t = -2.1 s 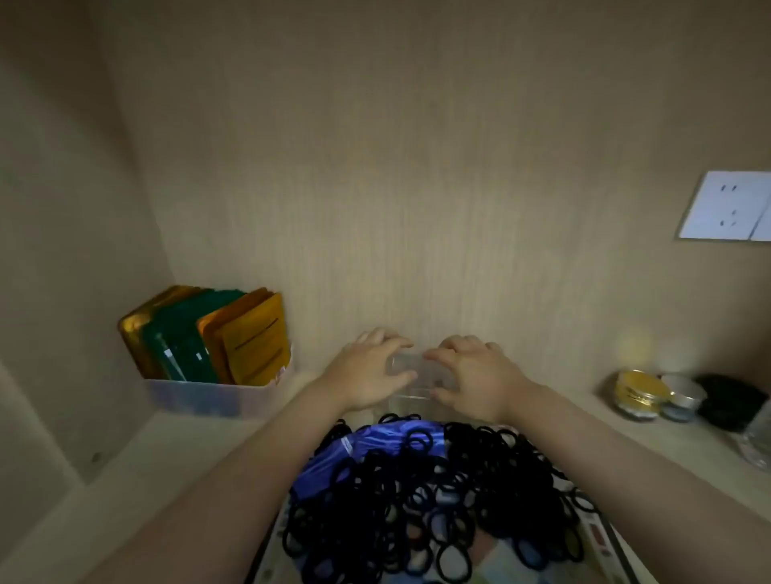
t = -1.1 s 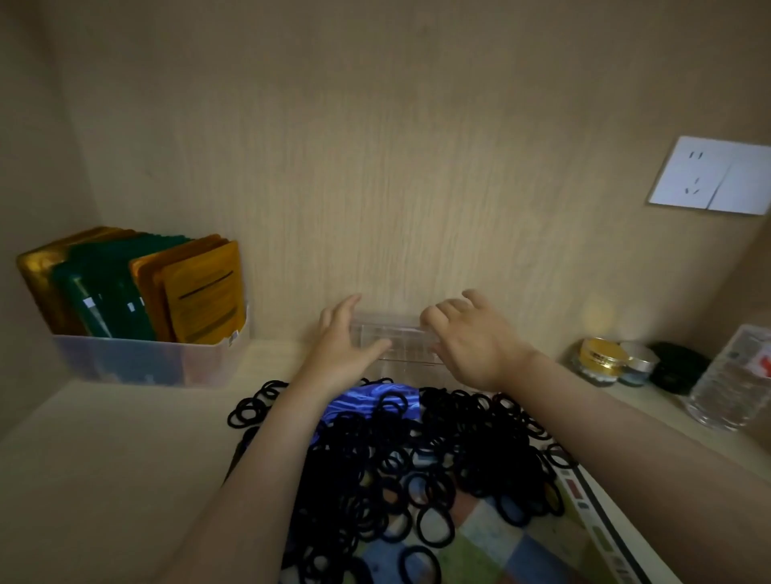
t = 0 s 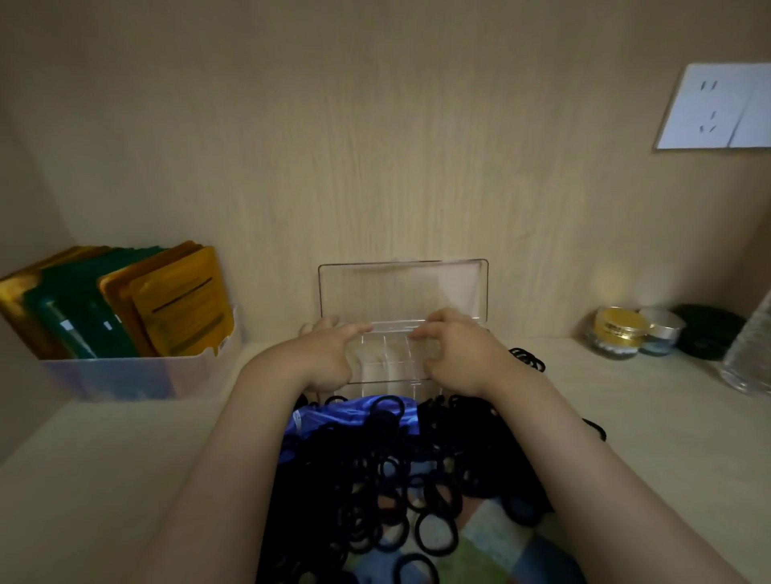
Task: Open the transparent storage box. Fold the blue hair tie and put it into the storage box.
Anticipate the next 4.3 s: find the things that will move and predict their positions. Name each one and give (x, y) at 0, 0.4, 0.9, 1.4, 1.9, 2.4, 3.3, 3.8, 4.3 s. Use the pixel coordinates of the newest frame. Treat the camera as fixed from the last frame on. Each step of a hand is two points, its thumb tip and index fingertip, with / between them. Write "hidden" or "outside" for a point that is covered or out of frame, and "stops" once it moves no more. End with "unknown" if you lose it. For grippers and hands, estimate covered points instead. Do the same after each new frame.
transparent storage box with hinged lid: (402, 331) (418, 337) stops
blue satin hair tie: (353, 415) (353, 415) (321, 422) (374, 356) (388, 332) (386, 324) (384, 335) stops
left hand: (334, 369)/(373, 321) (357, 345)/(373, 324) (373, 370)/(384, 364) (401, 303)/(403, 304) (401, 269)/(405, 277) (384, 291)/(357, 227) (375, 287)/(382, 300) (378, 309)/(382, 300) (364, 307)/(387, 301)
right hand: (428, 362)/(409, 331) (407, 353)/(401, 357) (395, 410)/(405, 398) (414, 296)/(410, 259) (414, 255)/(407, 235) (399, 281)/(395, 279) (391, 297)/(381, 301) (394, 306)/(380, 302) (403, 296)/(383, 302)

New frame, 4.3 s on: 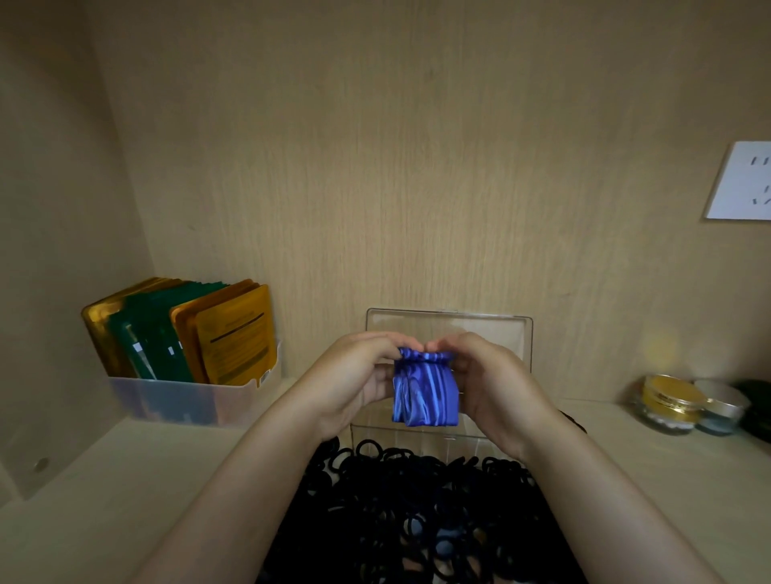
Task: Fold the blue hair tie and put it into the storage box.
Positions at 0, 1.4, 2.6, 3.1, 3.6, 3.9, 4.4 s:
blue satin hair tie: (425, 389) (417, 369) (388, 360) (363, 389) (361, 413) stops
left hand: (402, 355)/(425, 351) (408, 363)/(421, 338) (388, 379)/(380, 355) (343, 390)/(343, 376) (358, 413)/(363, 391) stops
right hand: (441, 347)/(421, 352) (427, 360)/(421, 343) (384, 370)/(376, 366) (361, 388)/(374, 397) (355, 388)/(377, 400) (359, 411)/(358, 404) (356, 423)/(354, 427)

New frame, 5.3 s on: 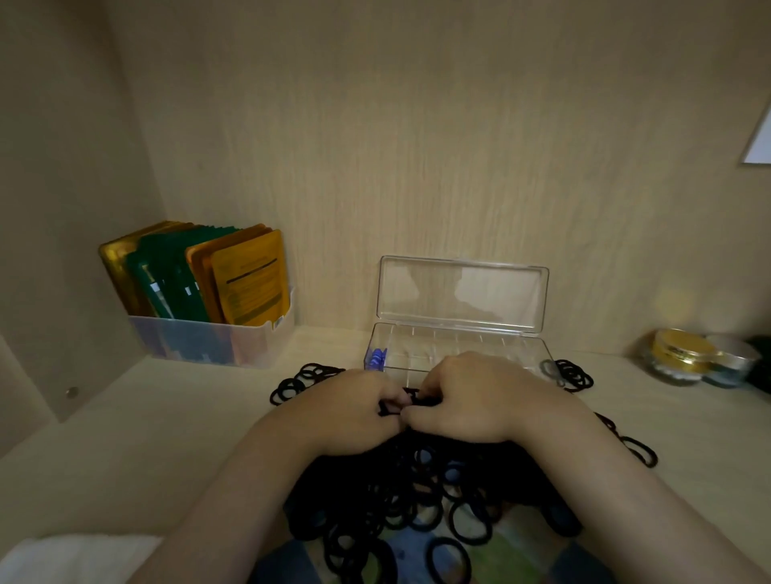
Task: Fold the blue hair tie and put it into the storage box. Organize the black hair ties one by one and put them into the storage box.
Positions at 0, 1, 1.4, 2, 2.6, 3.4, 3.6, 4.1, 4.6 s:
bunch of black hair ties: (407, 401) (407, 359) (410, 361) (406, 372) (404, 357) (401, 339) (392, 352) (394, 365) (397, 366)
left hand: (407, 419)/(419, 402) (404, 351)/(413, 345) (409, 373)/(419, 347) (410, 367)/(421, 344) (400, 348)/(421, 331) (371, 354)/(375, 324) (374, 358)/(376, 326) (380, 362)/(388, 340) (386, 369)/(395, 340)
right hand: (405, 420)/(432, 412) (409, 357)/(404, 352) (410, 363)/(411, 355) (410, 384)/(403, 356) (403, 356)/(405, 334) (397, 334)/(410, 341) (389, 348)/(408, 350) (389, 356)/(414, 357) (418, 332)/(398, 333)

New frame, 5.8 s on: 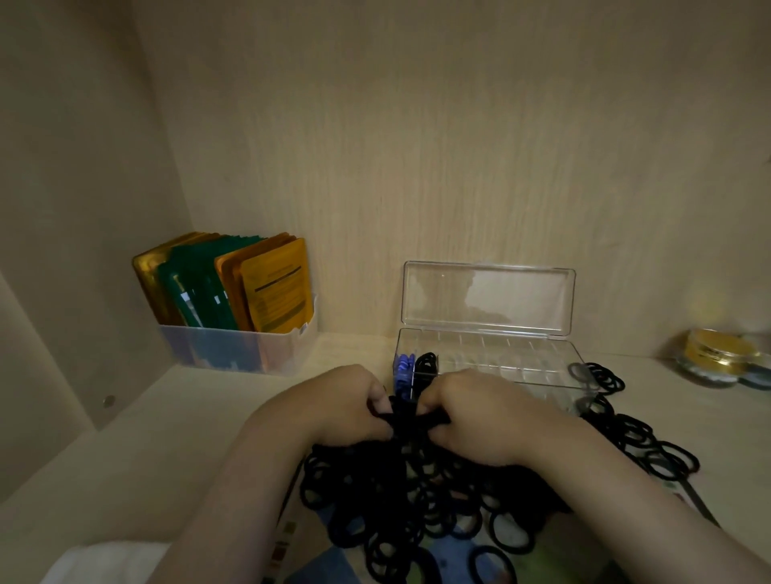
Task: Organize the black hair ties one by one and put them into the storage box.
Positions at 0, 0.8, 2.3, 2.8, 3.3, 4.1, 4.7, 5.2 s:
bunch of black hair ties: (407, 415) (422, 371) (420, 373) (419, 377) (395, 402) (369, 380) (375, 377) (360, 380)
left hand: (392, 429)/(391, 429) (415, 364)/(412, 385) (416, 387)/(425, 378) (418, 365)/(415, 366) (363, 410)/(372, 410) (365, 373)/(366, 368) (314, 400)/(333, 391) (333, 378)/(334, 376)
right hand: (431, 431)/(420, 423) (415, 370)/(405, 321) (420, 375)/(417, 379) (418, 378)/(413, 354) (397, 400)/(397, 409) (374, 380)/(368, 353) (379, 373)/(374, 375) (364, 377)/(357, 380)

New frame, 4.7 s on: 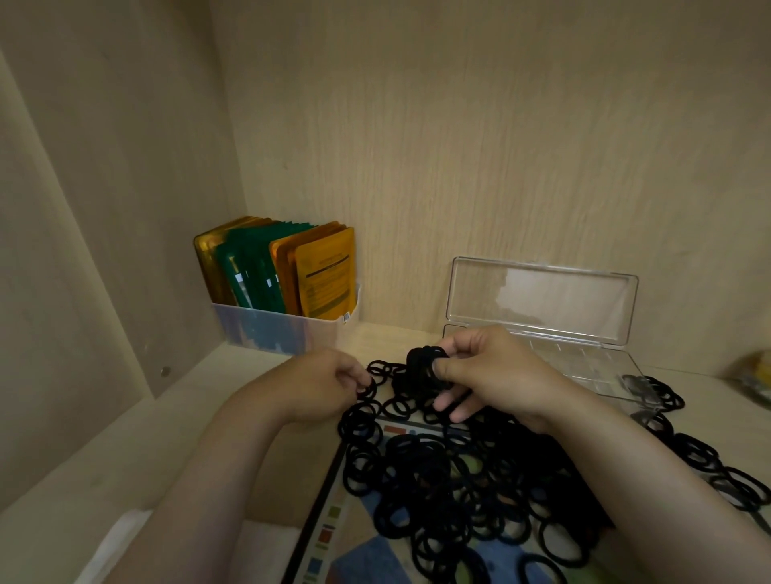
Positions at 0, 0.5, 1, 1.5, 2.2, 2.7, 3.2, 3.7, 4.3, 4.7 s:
bunch of black hair ties: (424, 371) (408, 373) (429, 363) (476, 316) (473, 334) (468, 340) (467, 351) (474, 349) stops
bunch of black hair ties: hidden hidden hidden hidden hidden hidden hidden hidden (507, 432) (486, 416)
left hand: (359, 389)/(378, 382) (379, 369)/(381, 367) (430, 353)/(438, 347) (473, 308)/(468, 297) (449, 348)/(460, 314) (455, 340)/(469, 327) (461, 342)/(467, 326) (470, 348)/(469, 323) (510, 454)/(503, 419) (481, 417)/(483, 422)
right hand: (429, 368)/(423, 369) (415, 370)/(408, 373) (423, 356)/(435, 347) (474, 314)/(468, 322) (466, 333)/(481, 341) (463, 353)/(488, 352) (469, 348)/(470, 352) (487, 349)/(468, 338) (522, 440)/(524, 421) (492, 426)/(506, 426)

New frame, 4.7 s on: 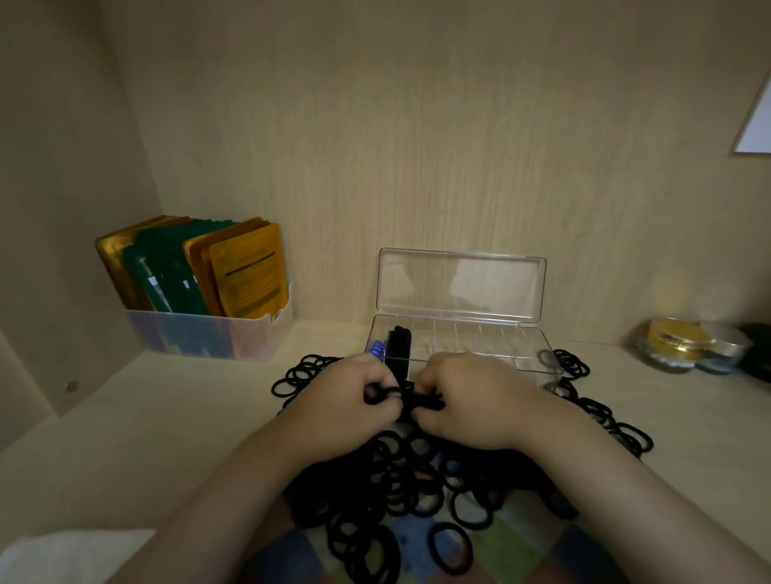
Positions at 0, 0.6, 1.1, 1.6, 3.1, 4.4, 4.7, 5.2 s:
bunch of black hair ties: (405, 399) (406, 392) (416, 389) (402, 392) (345, 362) (365, 369) (335, 361) (348, 372)
left hand: (401, 400)/(402, 405) (400, 385)/(414, 374) (351, 359)/(354, 379) (400, 375)/(403, 389) (344, 353)/(351, 366) (362, 364)/(367, 361) (339, 352)/(338, 353) (354, 364)/(351, 364)
right hand: (410, 408)/(425, 406) (406, 397)/(402, 403) (412, 388)/(410, 394) (392, 392)/(393, 389) (397, 405)/(406, 405) (390, 356)/(381, 351) (386, 428)/(373, 409) (390, 401)/(385, 402)

